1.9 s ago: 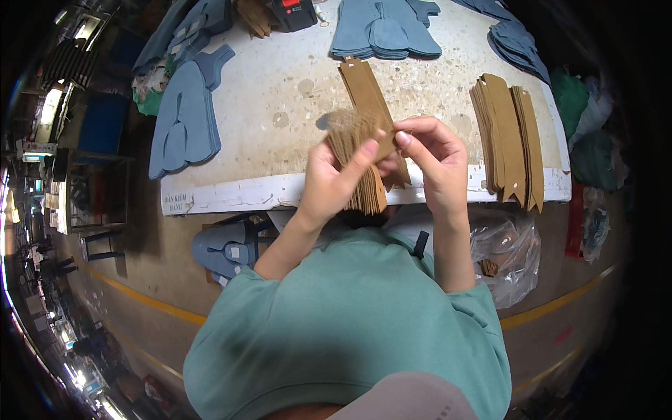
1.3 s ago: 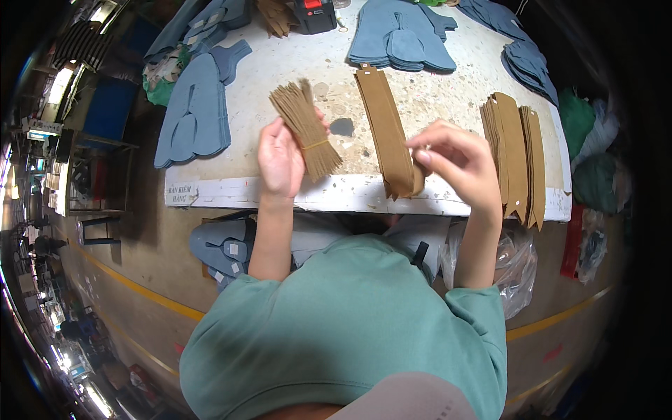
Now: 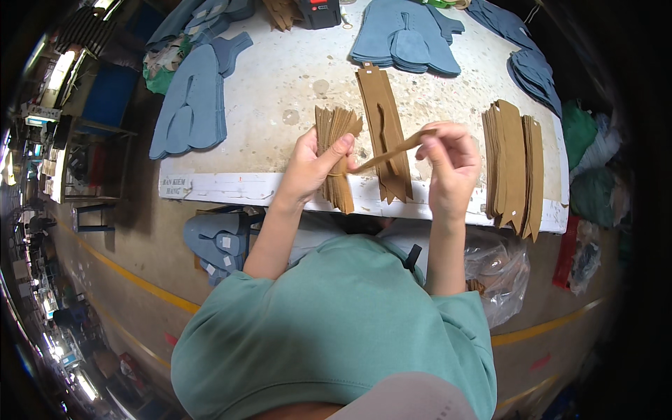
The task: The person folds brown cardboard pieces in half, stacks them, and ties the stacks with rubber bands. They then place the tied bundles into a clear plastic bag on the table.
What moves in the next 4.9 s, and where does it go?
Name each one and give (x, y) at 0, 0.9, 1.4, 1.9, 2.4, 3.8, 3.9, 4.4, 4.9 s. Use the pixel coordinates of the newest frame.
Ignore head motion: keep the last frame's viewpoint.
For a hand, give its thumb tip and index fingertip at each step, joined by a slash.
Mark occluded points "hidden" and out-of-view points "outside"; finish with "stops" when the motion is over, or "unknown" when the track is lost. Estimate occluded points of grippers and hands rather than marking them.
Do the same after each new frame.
small banded bundle of short brown strips: (336, 155) (313, 156) (342, 137) (571, 181) (559, 197) stops
single narrow brown strip with white sticker: (388, 154) (396, 135) (389, 136) (389, 136) (389, 136) hidden hidden hidden hidden
thin stack of wide brown pieces with stickers: (382, 131) (382, 131) (382, 131) (382, 131) (382, 131) (216, 20) outside (281, 12) (282, 6)
left hand: (349, 136)/(348, 134) (320, 130)/(324, 129) (334, 134)/(342, 119) (359, 140)/(368, 126) (366, 162)/(366, 140) (206, 6)/(216, 4) outside outside (274, 5)/(252, 15)
right hand: (426, 138)/(433, 130) (398, 109)/(400, 105) (351, 168)/(360, 132) (564, 190)/(569, 183) (524, 167)/(522, 162) (358, 144)/(355, 129) (357, 145)/(355, 130) (355, 145)/(353, 133) (353, 147)/(351, 136)

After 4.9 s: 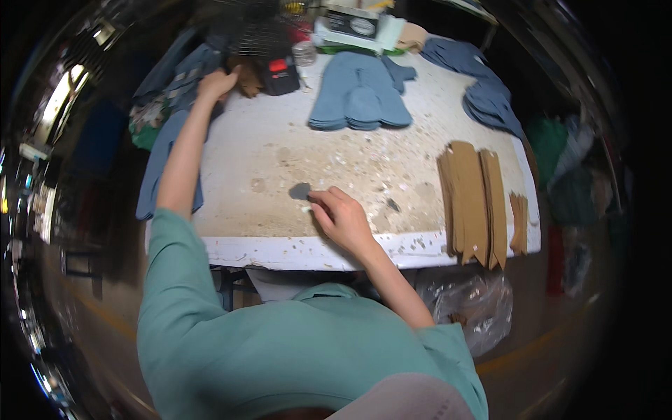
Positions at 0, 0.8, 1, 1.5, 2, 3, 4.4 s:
stack of long narrow brown strips: (446, 202) (446, 202) (446, 202) (446, 202) (451, 212) (340, 179) (288, 167)
left hand: (244, 70)/(225, 80) (369, 228)/(376, 213) (381, 232)/(388, 216) (454, 162)/(432, 154) (450, 176)/(430, 153) (316, 180)/(325, 154) (293, 125)/(312, 132)
right hand: (315, 209)/(313, 198) (497, 220)/(507, 206) (511, 234)/(528, 225) (495, 215)/(505, 202) (480, 205)/(485, 191) (370, 201)/(377, 172) (320, 125)/(319, 126)

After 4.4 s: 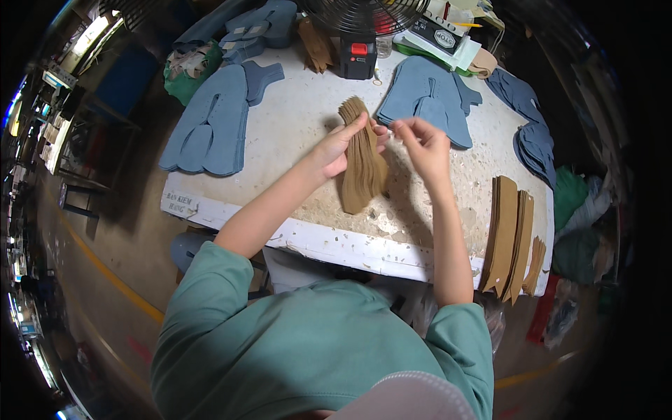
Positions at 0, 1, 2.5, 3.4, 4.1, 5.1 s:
stack of long narrow brown strips: (362, 157) (356, 163) (305, 120) (254, 112) (283, 120) (259, 99)
single yellow rubber band: hidden hidden hidden hidden (346, 58) (320, 63)
left hand: (364, 114)/(379, 126) (373, 125)/(380, 130) (326, 130)/(325, 109) (303, 77)/(316, 68) (327, 83)/(341, 75) (308, 72)/(321, 71)
right hand: (394, 123)/(389, 123) (396, 124)/(392, 121) (345, 125)/(337, 103) (364, 75)/(365, 75) (373, 66)/(371, 53) (373, 61)/(341, 49)

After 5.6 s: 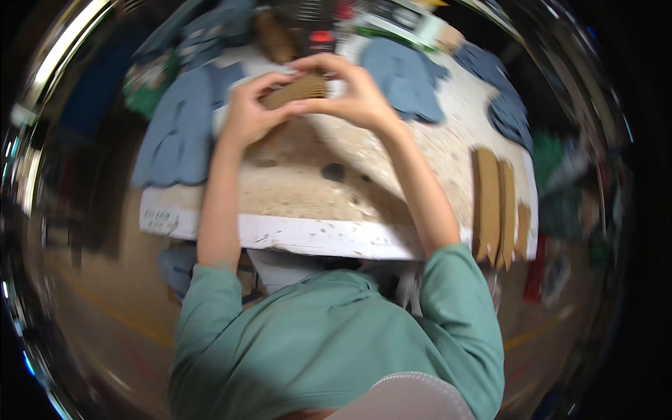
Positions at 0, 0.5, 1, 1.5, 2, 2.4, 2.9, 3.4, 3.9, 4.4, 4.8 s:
small banded bundle of short brown strips: (523, 231) (523, 231) (533, 220) (394, 129) (301, 104) (291, 115) (291, 112) (297, 113) (294, 111) (293, 111) (287, 117)
stack of long narrow brown strips: (292, 94) (284, 103) (304, 108) (326, 118) (281, 108) (250, 127) stops
bunch of yellow rubber bands: hidden hidden hidden hidden hidden hidden hidden hidden hidden outside (457, 107)
single yellow rubber band: (272, 65) (272, 72) (302, 72) (327, 86) hidden hidden hidden hidden hidden hidden hidden
left hand: (301, 106)/(293, 82) (259, 85)/(271, 59) (289, 88)/(307, 73) (328, 101)/(337, 83) (299, 77)/(300, 69) (301, 129)/(285, 96) (305, 139)/(289, 99) (311, 140)/(294, 99) (309, 138)/(293, 97) (297, 136)/(287, 97) (293, 110)/(285, 86)
right hand: (300, 106)/(298, 68) (505, 170)/(519, 150) (535, 225)/(553, 217) (399, 116)/(403, 81) (364, 43)/(365, 36) (421, 8)/outside (411, 25)/(416, 16) (426, 17)/(430, 17) (426, 24)/(431, 22) outside (451, 90)/(460, 96)

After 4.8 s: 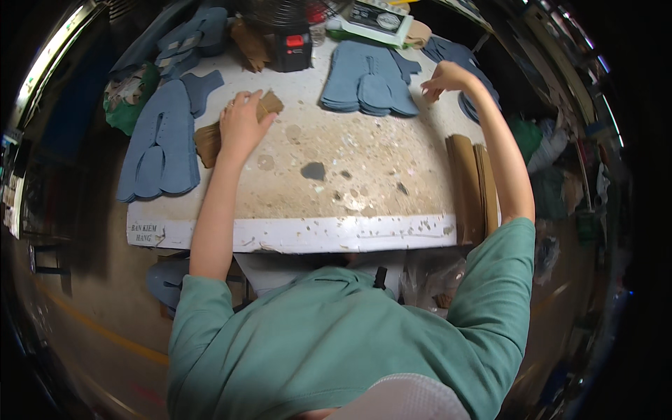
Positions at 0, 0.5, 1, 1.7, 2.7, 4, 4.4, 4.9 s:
small banded bundle of short brown strips: (259, 121) (251, 132) (244, 143) stops
stack of wide notched brown pieces: (486, 189) (486, 189) (486, 189) (486, 189) (485, 191) (478, 185) (473, 186) (471, 185)
bunch of yellow rubber bands: (429, 99) (431, 127) stops
left hand: (270, 115)/(261, 92) (316, 111)/(322, 103) (463, 193)/(469, 190) (456, 139)/(456, 129) (479, 153)/(477, 142) (479, 139)/(466, 122) (466, 135)/(454, 108) (472, 198)/(466, 203)
right hand: (422, 83)/(432, 88) (506, 170)/(507, 170) (464, 214)/(471, 207) (476, 214)/(477, 208) (493, 207)/(494, 201) (482, 211)/(480, 209) (475, 214)/(477, 213) (467, 202)/(462, 202)

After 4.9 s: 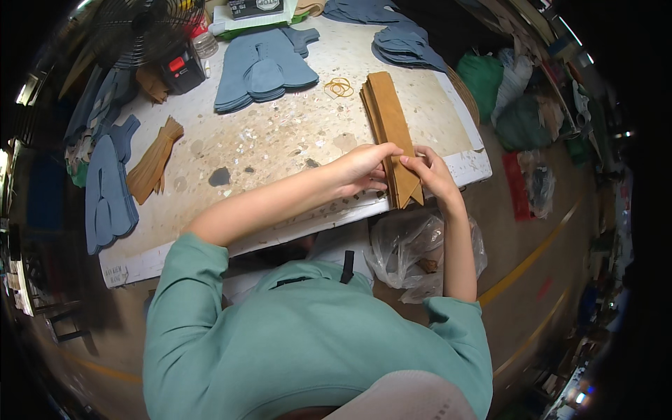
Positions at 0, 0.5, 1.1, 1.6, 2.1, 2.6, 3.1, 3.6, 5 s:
small banded bundle of short brown strips: (159, 176) (159, 176) (167, 165) (174, 156) (194, 165) (212, 109) (214, 106) (207, 103) (184, 132)
stack of long narrow brown strips: (152, 162) (152, 162) (158, 153) (157, 151) (162, 168) (204, 140) (215, 136) (203, 143) (214, 153)
stack of wide notched brown pieces: (382, 139) (303, 191) (112, 162) (111, 163) (195, 123) (191, 147) (193, 147) hidden (236, 172)
stack of wide notched brown pieces: (395, 134) (318, 189) (94, 183) (94, 185) (175, 137) (194, 150) (202, 146) (191, 153) (209, 170)
left hand: (401, 149)/(401, 157) (337, 151)/(338, 144) (71, 174)/(90, 133) (74, 172)/(92, 138) (170, 118)/(188, 102) (182, 117)/(210, 110) (188, 119)/(209, 110) (178, 124)/(206, 108) (171, 117)/(200, 108)
right hand: (403, 155)/(404, 156) (313, 212)/(315, 190) (187, 136)/(164, 127) (193, 132)/(181, 117) (193, 108)/(176, 109) (186, 79)/(192, 74) (202, 107)/(212, 85) (193, 99)/(202, 89) (185, 122)/(187, 94)

